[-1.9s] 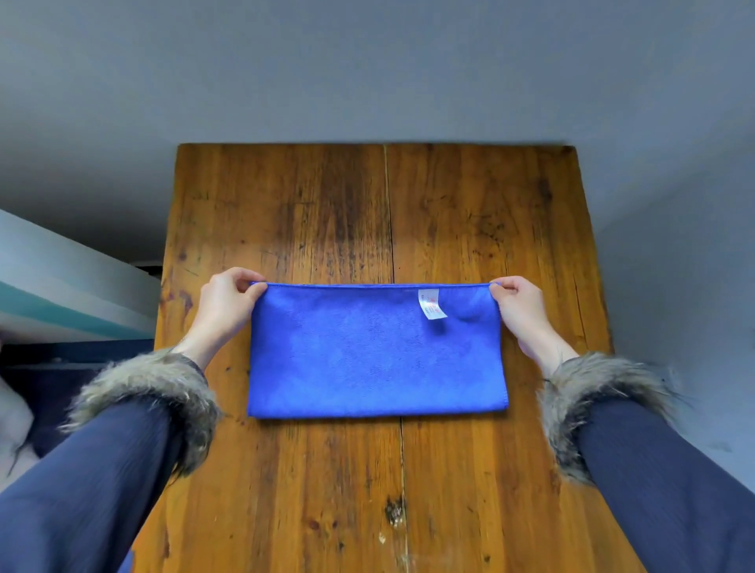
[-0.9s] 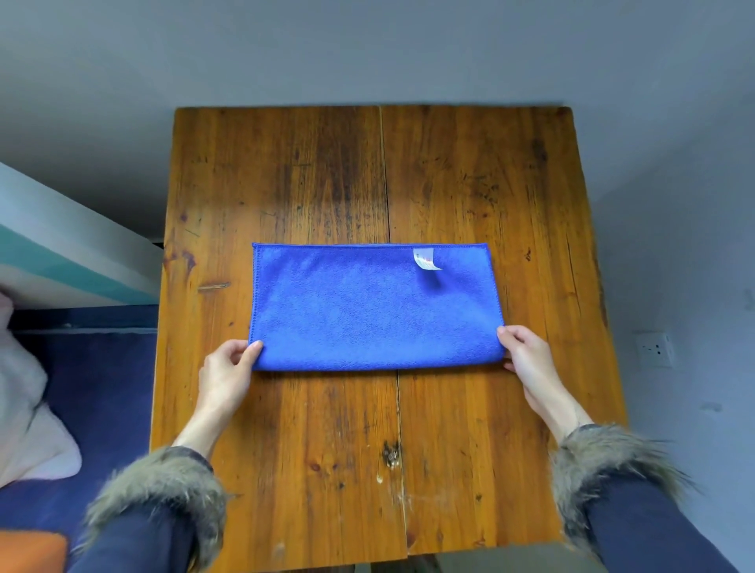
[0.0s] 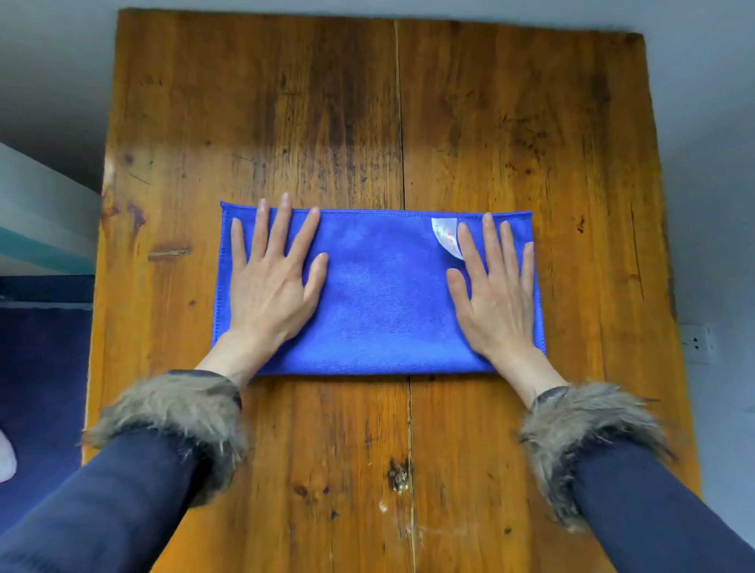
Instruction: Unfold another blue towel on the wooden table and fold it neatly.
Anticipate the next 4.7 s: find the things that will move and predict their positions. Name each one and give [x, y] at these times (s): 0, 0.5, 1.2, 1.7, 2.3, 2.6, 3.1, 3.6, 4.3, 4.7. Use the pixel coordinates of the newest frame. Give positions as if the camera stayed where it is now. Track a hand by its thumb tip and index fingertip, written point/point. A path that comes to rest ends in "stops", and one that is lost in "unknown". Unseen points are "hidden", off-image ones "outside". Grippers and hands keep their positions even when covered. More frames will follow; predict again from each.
small blue towel: [380, 292] [380, 292] [385, 292] [382, 295] [465, 282] [467, 282] [478, 289] [474, 290] [474, 290] [464, 290]
left hand: [322, 256]/[310, 212] [287, 263]/[279, 218] [240, 279]/[227, 282] [246, 270]/[252, 256] [515, 243]/[493, 223] [535, 260]/[509, 241] [463, 283]/[456, 246] [476, 294]/[468, 248] [449, 273]/[440, 223] [410, 272]/[387, 270]
right hand: [452, 269]/[466, 225] [470, 254]/[493, 214] [340, 304]/[355, 259] [345, 308]/[351, 258] [563, 314]/[541, 312] [561, 317]/[535, 314] [535, 302]/[536, 303] [543, 301]/[545, 281] [533, 277]/[539, 242] [524, 276]/[520, 288]

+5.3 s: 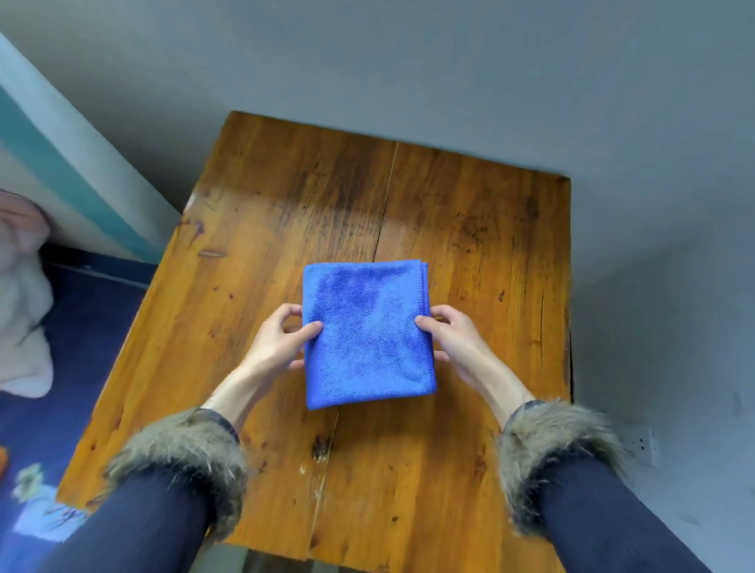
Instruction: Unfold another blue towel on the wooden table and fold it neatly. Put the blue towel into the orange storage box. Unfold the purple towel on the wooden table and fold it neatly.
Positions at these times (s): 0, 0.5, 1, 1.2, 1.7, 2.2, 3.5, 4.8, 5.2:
small blue towel: [368, 333] outside hidden hidden outside outside outside hidden hidden
left hand: [320, 321]/[315, 317] outside unknown
right hand: [415, 318]/[413, 314] [68, 305]/[49, 300] unknown

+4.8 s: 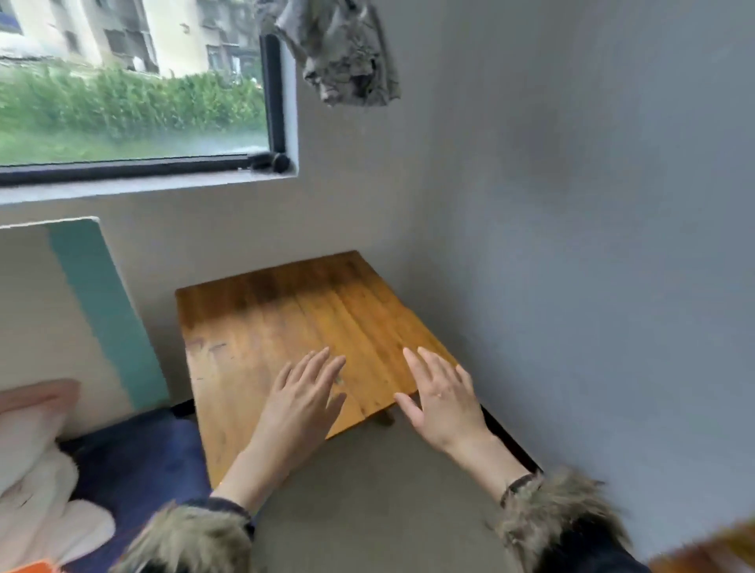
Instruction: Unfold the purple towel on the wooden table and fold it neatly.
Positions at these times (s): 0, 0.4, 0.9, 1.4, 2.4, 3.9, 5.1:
left hand: [346, 387]/[343, 348] [698, 548]/[701, 497] outside outside outside unknown
right hand: [394, 389]/[407, 342] outside outside unknown

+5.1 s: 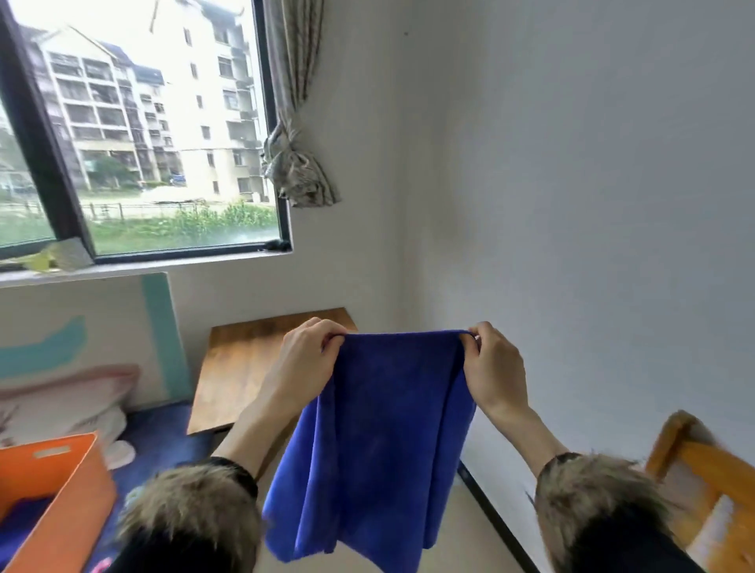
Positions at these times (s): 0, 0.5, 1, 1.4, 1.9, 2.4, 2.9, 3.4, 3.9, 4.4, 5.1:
long blue towel: [383, 443] [309, 337] [278, 318] [275, 323] [284, 329] [288, 352] [286, 356] [263, 348] [265, 358] [257, 347] [271, 358]
left hand: [333, 335]/[348, 337] [249, 290]/[259, 290] [241, 291]/[246, 292] [244, 308]/[247, 310] [257, 305]/[261, 308] [260, 357]/[254, 359] [251, 376]/[247, 377] [200, 344]/[196, 344] [214, 365]/[216, 359] [208, 330]/[211, 329] [266, 354]/[265, 344]
right hand: [469, 331]/[464, 339] [346, 276]/[340, 279] [312, 278]/[311, 282] [304, 298]/[303, 302] [306, 299]/[306, 303] [292, 346]/[294, 341] [276, 368]/[282, 357] [277, 365]/[284, 360] [247, 368]/[252, 355] [247, 369]/[253, 356] [300, 349]/[302, 345]

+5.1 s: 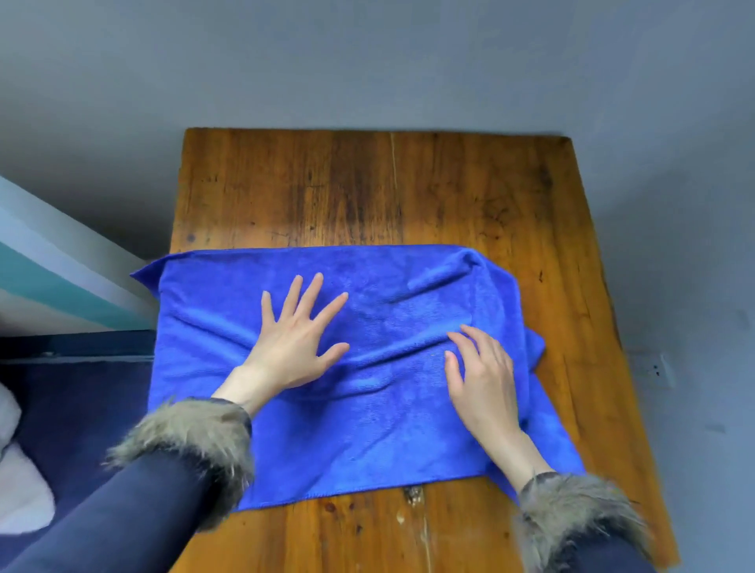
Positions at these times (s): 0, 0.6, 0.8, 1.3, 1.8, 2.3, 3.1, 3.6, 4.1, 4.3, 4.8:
long blue towel: [360, 366] [381, 363] [423, 362] [419, 356] [419, 356] [443, 353] [386, 362] [393, 358] [423, 367] [431, 369] [436, 374]
left hand: [345, 341]/[342, 289] [456, 356]/[449, 309] [456, 354]/[453, 308] [506, 376]/[507, 312] [549, 399]/[545, 331] [566, 407]/[569, 330] [519, 403]/[498, 399] [491, 420]/[491, 416] [487, 459]/[483, 450] [488, 465]/[485, 464] [477, 468]/[475, 473]
right hand: [451, 358]/[455, 337] [545, 318]/[540, 314] [606, 259]/[603, 255] [547, 339]/[554, 304] [584, 361]/[590, 326] [635, 369]/[634, 372] [551, 332]/[544, 307] [564, 380]/[563, 340] [622, 453]/[619, 439] [638, 454]/[640, 420] [658, 438]/[641, 425]

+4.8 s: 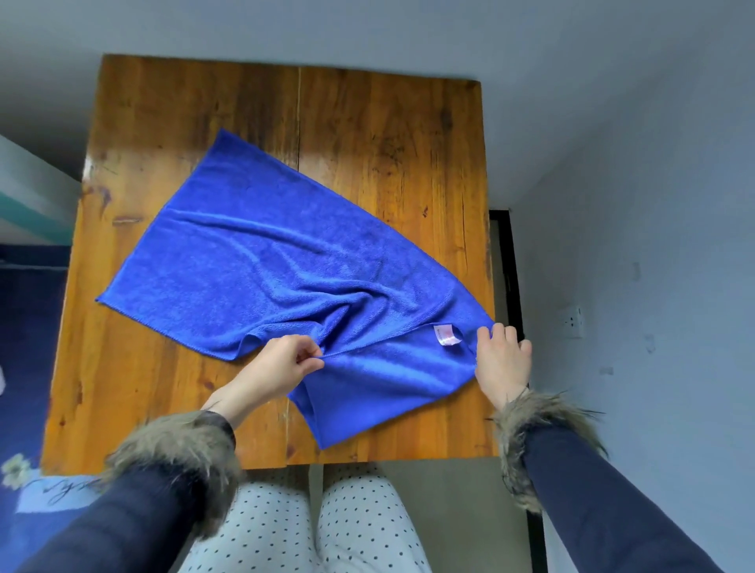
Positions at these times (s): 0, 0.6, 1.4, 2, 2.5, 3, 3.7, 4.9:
long blue towel: [301, 284] [280, 276] [255, 282] [273, 312] [271, 284] [290, 293] [259, 257] [226, 146]
left hand: [322, 358]/[318, 361] [295, 306]/[294, 314] [146, 286]/[150, 288] [181, 247]/[185, 247] [128, 209]/[133, 212] [167, 213]/[162, 213] [97, 174]/[98, 174] outside
right hand: [496, 352]/[489, 343] [418, 241]/[418, 243] [273, 190]/[281, 188] [343, 263]/[351, 273] [371, 186]/[360, 182] [339, 165]/[338, 166] [338, 126]/[341, 127] outside

